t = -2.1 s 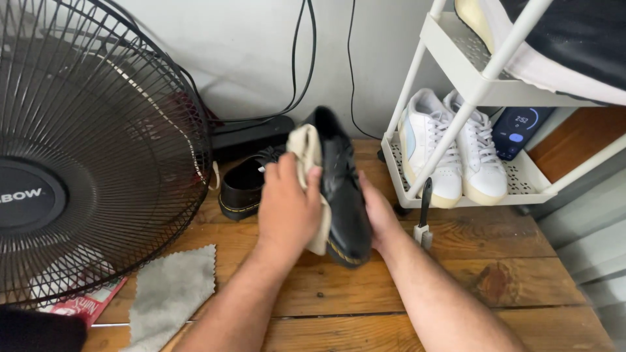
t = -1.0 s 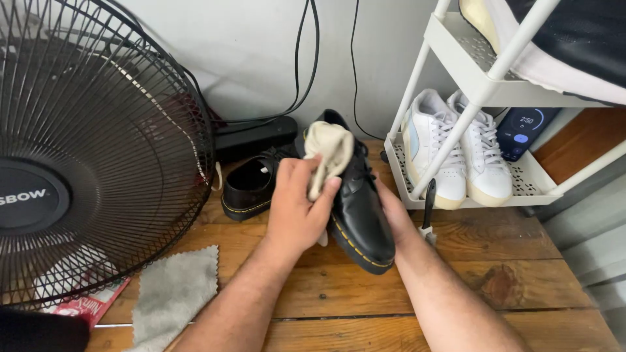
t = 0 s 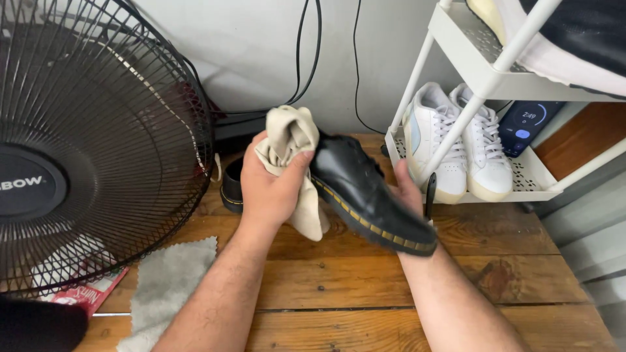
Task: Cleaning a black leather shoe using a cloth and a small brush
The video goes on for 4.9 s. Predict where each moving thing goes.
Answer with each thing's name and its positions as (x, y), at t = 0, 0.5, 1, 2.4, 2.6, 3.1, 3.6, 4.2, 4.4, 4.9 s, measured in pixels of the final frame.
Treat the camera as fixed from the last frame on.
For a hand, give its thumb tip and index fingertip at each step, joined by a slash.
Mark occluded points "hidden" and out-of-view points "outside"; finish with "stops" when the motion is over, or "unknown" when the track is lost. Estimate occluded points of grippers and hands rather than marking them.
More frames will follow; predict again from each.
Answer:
black leather shoe: (354, 188) (321, 146) (336, 146) (348, 155) (347, 153) (351, 155) (354, 157) (373, 151) (378, 176) (354, 160)
beige cloth: (293, 161) (251, 149) (264, 158) (299, 174) (282, 170) (310, 171) (287, 176) (357, 205) (343, 202) (383, 212)
left hand: (310, 156)/(284, 131) (263, 140)/(232, 133) (280, 133)/(259, 135) (305, 153)/(274, 137) (271, 142)/(261, 137) (315, 163)/(290, 129) (289, 149)/(273, 129) (367, 206)/(348, 173) (352, 194)/(332, 165) (386, 222)/(368, 182)
right hand: (397, 170)/(356, 175) (442, 169)/(358, 154) (410, 162)/(366, 155) (402, 164)/(373, 153) (405, 161)/(374, 154) (405, 160)/(375, 155) (427, 157)/(375, 155) (396, 146)/(352, 145) (390, 150)/(350, 148) (383, 163)/(353, 158)

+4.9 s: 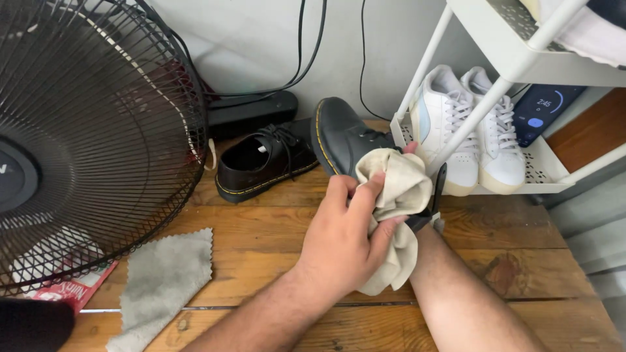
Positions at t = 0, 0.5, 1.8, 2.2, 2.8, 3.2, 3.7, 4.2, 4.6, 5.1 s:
black leather shoe: (360, 149) (366, 162) (371, 146) (370, 145) (381, 157) (372, 160) (373, 161) (370, 160) (367, 147) (370, 157)
beige cloth: (394, 207) (339, 185) (421, 229) (404, 217) (326, 162) (330, 175) (326, 174) (336, 173) (408, 206) (349, 169)
left hand: (398, 219)/(378, 175) (337, 164)/(322, 162) (405, 229)/(406, 218) (389, 217)/(385, 188) (352, 175)/(316, 158) (360, 179)/(321, 160) (354, 168)/(323, 157) (375, 197)/(322, 168) (388, 229)/(384, 209) (341, 181)/(331, 168)
right hand: (391, 153)/(359, 146) (397, 164)/(362, 151) (428, 183)/(403, 182) (414, 158)/(387, 168) (423, 161)/(384, 141) (406, 168)/(376, 149) (411, 166)/(375, 144) (410, 170)/(374, 150) (410, 173)/(387, 161) (406, 162)/(378, 155)

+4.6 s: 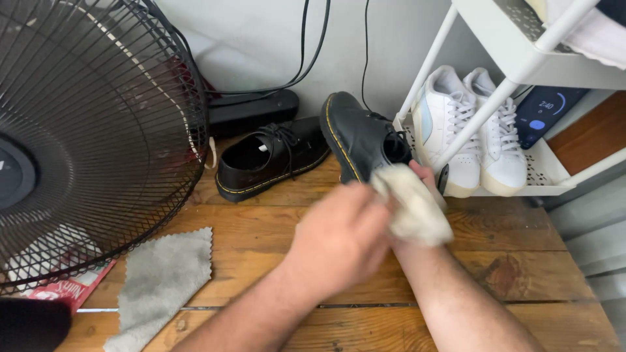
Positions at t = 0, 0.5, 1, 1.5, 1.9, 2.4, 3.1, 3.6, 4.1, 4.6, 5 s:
black leather shoe: (367, 147) (370, 156) (373, 158) (377, 153) (377, 149) (357, 157) (307, 138) (302, 131) (314, 144) (348, 163) (339, 165)
beige cloth: (408, 205) (348, 168) (345, 165) (307, 183) (314, 282) (316, 281) (316, 281) (329, 266) (332, 260) (330, 267) (338, 266)
left hand: (387, 229)/(383, 208) (340, 180)/(331, 167) (334, 177)/(327, 161) (294, 156)/(309, 148) (332, 277)/(334, 257) (354, 181)/(335, 137) (298, 169)/(301, 150) (300, 162)/(288, 129) (323, 158)/(292, 124) (333, 168)/(328, 140) (348, 186)/(334, 153)
right hand: (409, 173)/(387, 161) (406, 161)/(378, 154) (417, 165)/(387, 146) (418, 172)/(382, 140) (416, 182)/(392, 149) (389, 182)/(375, 168) (350, 220)/(340, 220) (349, 233)/(349, 234) (365, 186)/(364, 158) (376, 196)/(355, 183) (363, 205)/(353, 176)

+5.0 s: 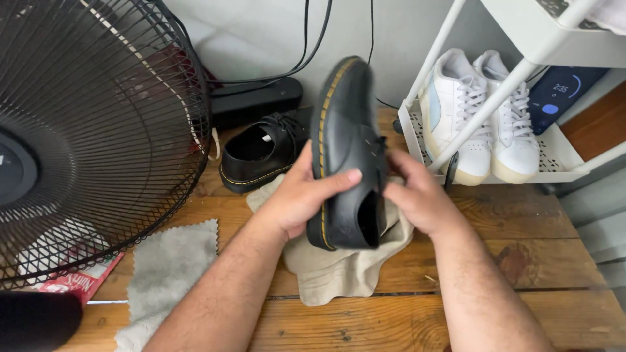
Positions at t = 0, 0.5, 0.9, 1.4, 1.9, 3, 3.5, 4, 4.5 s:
black leather shoe: (347, 154) (329, 166) (346, 189) (347, 190) (352, 193) (350, 192) (352, 190) (349, 170) (347, 164)
beige cloth: (347, 256) (370, 228) (377, 248) (379, 248) (383, 250) (381, 253) (383, 241) (362, 256) (362, 256)
small white brush with dark handle: (449, 180) (449, 180) (449, 180) (449, 180) (449, 180) (449, 180) (453, 180) (456, 180) (462, 167)
left hand: (357, 175)/(341, 142) (343, 177)/(320, 125) (361, 201)/(350, 145) (356, 205)/(352, 148) (360, 215)/(355, 153) (358, 212)/(353, 155) (360, 202)/(354, 156) (340, 182)/(340, 135) (331, 143)/(332, 130)
right hand: (371, 194)/(361, 165) (400, 161)/(427, 144) (362, 173)/(365, 166) (382, 168)/(367, 159) (380, 174)/(368, 174) (379, 182)/(367, 177) (388, 183)/(388, 176) (441, 168)/(449, 162) (548, 146)/(536, 163)

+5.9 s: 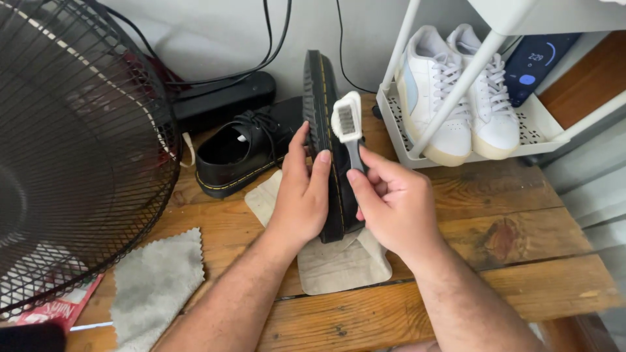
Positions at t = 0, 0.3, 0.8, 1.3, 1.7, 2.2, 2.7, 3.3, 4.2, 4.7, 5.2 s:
black leather shoe: (328, 149) (327, 153) (327, 153) (325, 150) (332, 143) (318, 133) (317, 130) (343, 159) (346, 169) stops
beige cloth: (340, 256) (340, 256) (340, 256) (340, 256) (340, 256) (340, 256) (340, 256) (371, 221) (371, 237) (372, 233) (367, 240)
small white brush with dark handle: (352, 142) (346, 153) (347, 154) (340, 163) (373, 136) (375, 152) (363, 152) stops
left hand: (322, 151)/(306, 121) (317, 148)/(303, 121) (320, 151)/(301, 124) (306, 145)/(296, 125) (296, 145)/(299, 123) (283, 140)/(285, 114) (284, 138)/(286, 110) (333, 159)/(333, 128) (337, 166)/(331, 141) (345, 169)/(336, 137) (345, 168)/(332, 136)
right hand: (355, 174)/(357, 150) (349, 183)/(342, 165) (355, 182)/(343, 161) (346, 194)/(337, 176) (386, 170)/(378, 155) (375, 160)/(391, 143) (384, 188)/(376, 185) (372, 147)/(376, 146) (367, 183)/(348, 169) (376, 157)/(369, 142) (369, 167)/(354, 163)

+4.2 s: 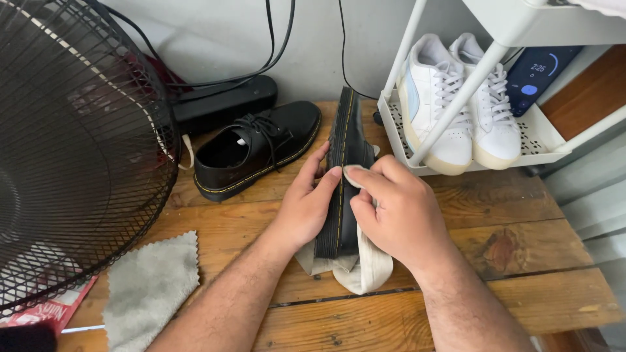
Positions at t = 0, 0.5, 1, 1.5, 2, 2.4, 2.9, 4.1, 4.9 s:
black leather shoe: (344, 174) (349, 175) (344, 174) (345, 172) (345, 172) (347, 170) (348, 171) (344, 171) (294, 136)
beige cloth: (368, 244) (369, 241) (364, 248) (367, 245) (365, 247) (367, 250) (365, 248) (367, 254) (342, 265)
left hand: (336, 171)/(331, 146) (344, 174)/(335, 141) (343, 173)/(331, 141) (343, 172)/(330, 140) (345, 176)/(330, 143) (347, 177)/(332, 141) (349, 178)/(332, 142) (340, 172)/(327, 140) (254, 131)/(253, 119)
right hand: (366, 189)/(346, 174) (375, 163)/(368, 148) (367, 173)/(352, 169) (371, 172)/(357, 173) (371, 170)/(358, 173) (369, 175)/(357, 175) (370, 164)/(357, 159) (361, 184)/(347, 178) (343, 223)/(338, 232)

